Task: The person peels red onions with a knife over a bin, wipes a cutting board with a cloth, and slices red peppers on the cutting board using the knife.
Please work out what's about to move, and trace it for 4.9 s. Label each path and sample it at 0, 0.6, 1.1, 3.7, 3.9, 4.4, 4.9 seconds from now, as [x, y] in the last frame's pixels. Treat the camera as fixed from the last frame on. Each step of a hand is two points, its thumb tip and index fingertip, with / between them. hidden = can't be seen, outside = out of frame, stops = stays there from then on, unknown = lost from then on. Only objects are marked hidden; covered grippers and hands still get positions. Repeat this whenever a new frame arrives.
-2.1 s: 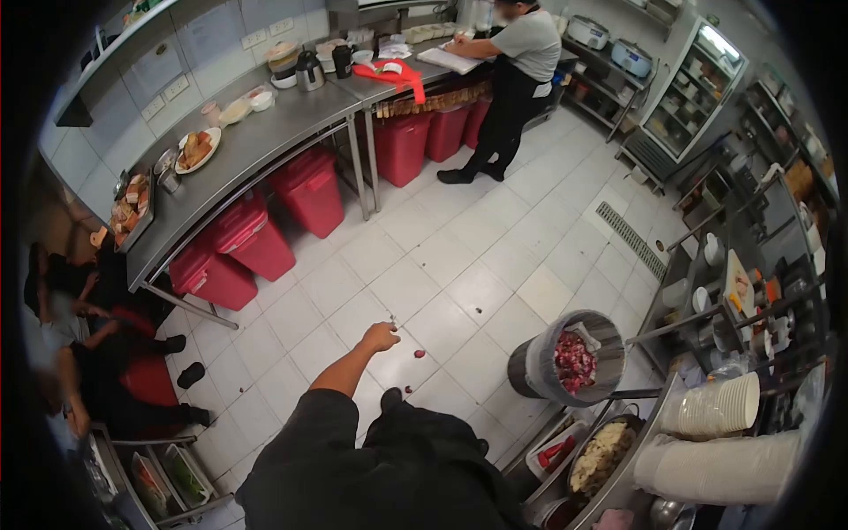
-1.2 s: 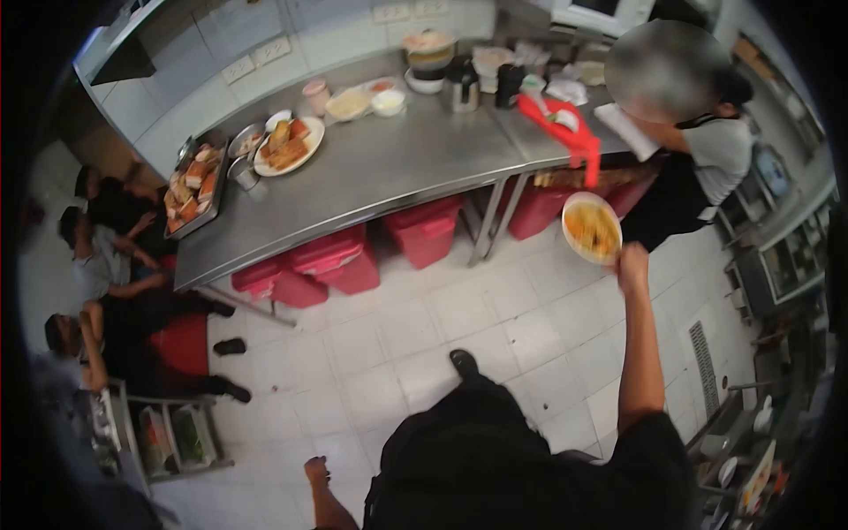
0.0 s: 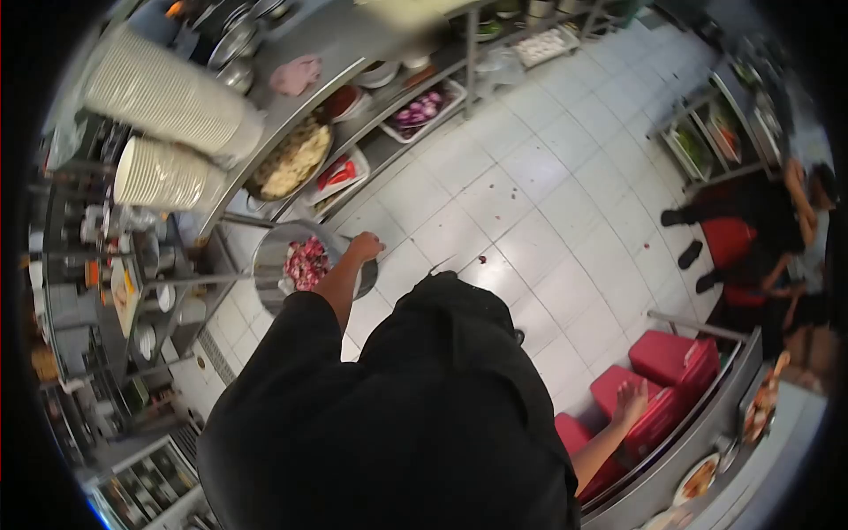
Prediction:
red pepper with long green stem: [339, 174] [339, 174] [339, 174] hidden [373, 158] [421, 138] [293, 205]
slender red pepper: hidden hidden hidden hidden [369, 171] [410, 159] [310, 232]
left hand: [384, 247]/[377, 244] [353, 209]/[345, 207] [352, 185]/[342, 179] unknown
right hand: [646, 382]/[642, 378] [433, 94]/[431, 86] [360, 54]/[357, 40] unknown

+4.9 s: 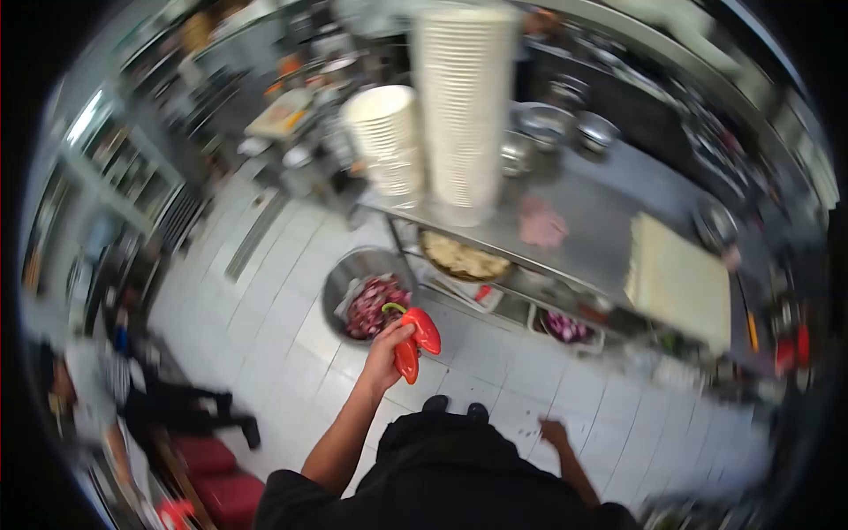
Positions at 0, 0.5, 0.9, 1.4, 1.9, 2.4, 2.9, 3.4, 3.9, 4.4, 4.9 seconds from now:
red pepper with long green stem: [423, 330] [252, 389] [172, 369] [145, 295] [150, 247] [172, 168] [202, 125] [267, 101] [278, 106] [277, 105] [285, 105]
slender red pepper: [407, 359] [271, 416] [193, 394] [160, 319] [159, 266] [174, 186] [199, 142] [236, 124] [274, 109] stops
stained pale pink cloth: hidden [280, 113] [280, 113] [280, 113] [280, 113] [275, 111] [240, 116] stops
large knife with yellow handle: hidden [302, 112] [302, 112] [302, 112] [302, 112] [302, 112] [302, 112] [305, 106] [309, 109] [297, 117] [277, 124]
left hand: [412, 327]/[418, 321] [246, 392]/[252, 384] [170, 375]/[175, 369] [143, 306]/[148, 304] [147, 256]/[152, 257] [168, 172]/[171, 173] [199, 128]/[201, 129] [262, 103]/[267, 99] [271, 110]/[275, 101] [273, 109]/[276, 101] [281, 109]/[283, 104]
right hand: [537, 424]/[539, 421] [466, 364]/[468, 361] [357, 342]/[361, 338] [295, 262]/[300, 260] [235, 172]/[241, 169] [265, 114]/[274, 104] [243, 109]/[248, 104] [287, 113]/[292, 106] [291, 117]/[299, 106] [279, 116]/[285, 118] [261, 122]/[263, 126]

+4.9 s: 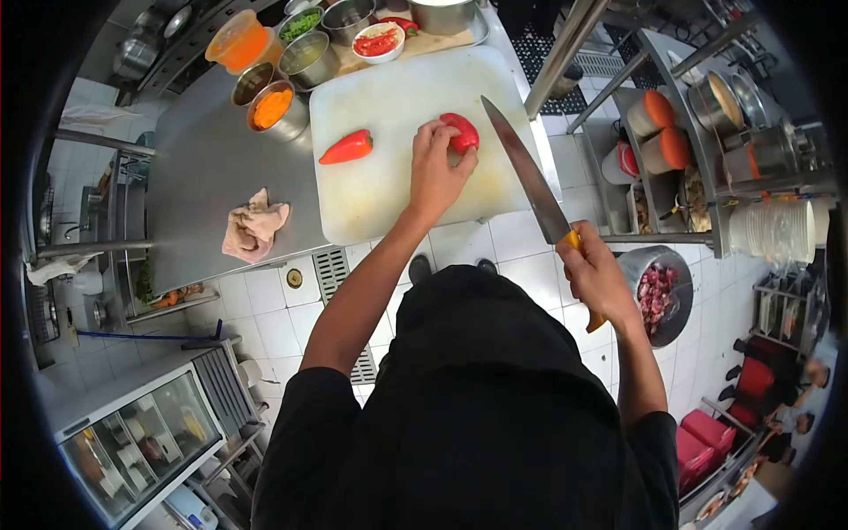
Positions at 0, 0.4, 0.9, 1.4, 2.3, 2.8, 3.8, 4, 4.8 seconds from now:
red pepper with long green stem: [461, 132] [456, 133] [453, 132] [449, 132] [453, 130] [426, 141] [433, 144] [437, 145] [452, 169]
large knife with yellow handle: [543, 205] [528, 221] [494, 180] [487, 179] [483, 177] [516, 219] [513, 234] [511, 224] [540, 240]
left hand: [470, 149]/[457, 133] [461, 146]/[456, 132] [456, 142]/[454, 133] [458, 146]/[450, 134] [456, 148]/[448, 131] [423, 166]/[416, 136] [431, 167]/[449, 138] [433, 167]/[451, 137] [443, 192]/[462, 159]
right hand: [565, 246]/[568, 248] [548, 264]/[555, 264] [508, 217]/[522, 221] [501, 207]/[512, 211] [490, 203]/[504, 202] [537, 253]/[548, 257] [542, 281]/[552, 284] [541, 275]/[552, 276] [576, 285]/[585, 284]

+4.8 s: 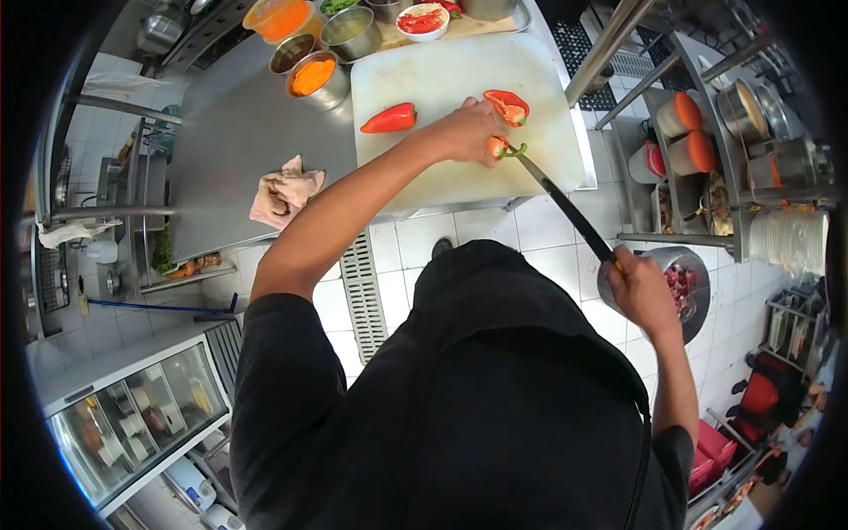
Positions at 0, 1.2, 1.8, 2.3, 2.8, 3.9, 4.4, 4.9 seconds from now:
large knife with yellow handle: [578, 221] [575, 242] [569, 242] [560, 245] [549, 240] [530, 257] [553, 237] [588, 230]
left hand: [486, 168]/[506, 138] [481, 166]/[505, 136] [481, 164]/[493, 132] [470, 161]/[471, 135] [472, 175]/[473, 159] [507, 139]/[510, 119] [482, 139]/[497, 139] [484, 149]/[491, 141]
right hand: [612, 266]/[620, 266] [593, 257]/[598, 275] [588, 260]/[590, 273] [580, 261]/[580, 274] [565, 260]/[566, 277] [548, 284]/[547, 302] [569, 257]/[572, 274] [606, 253]/[610, 256]

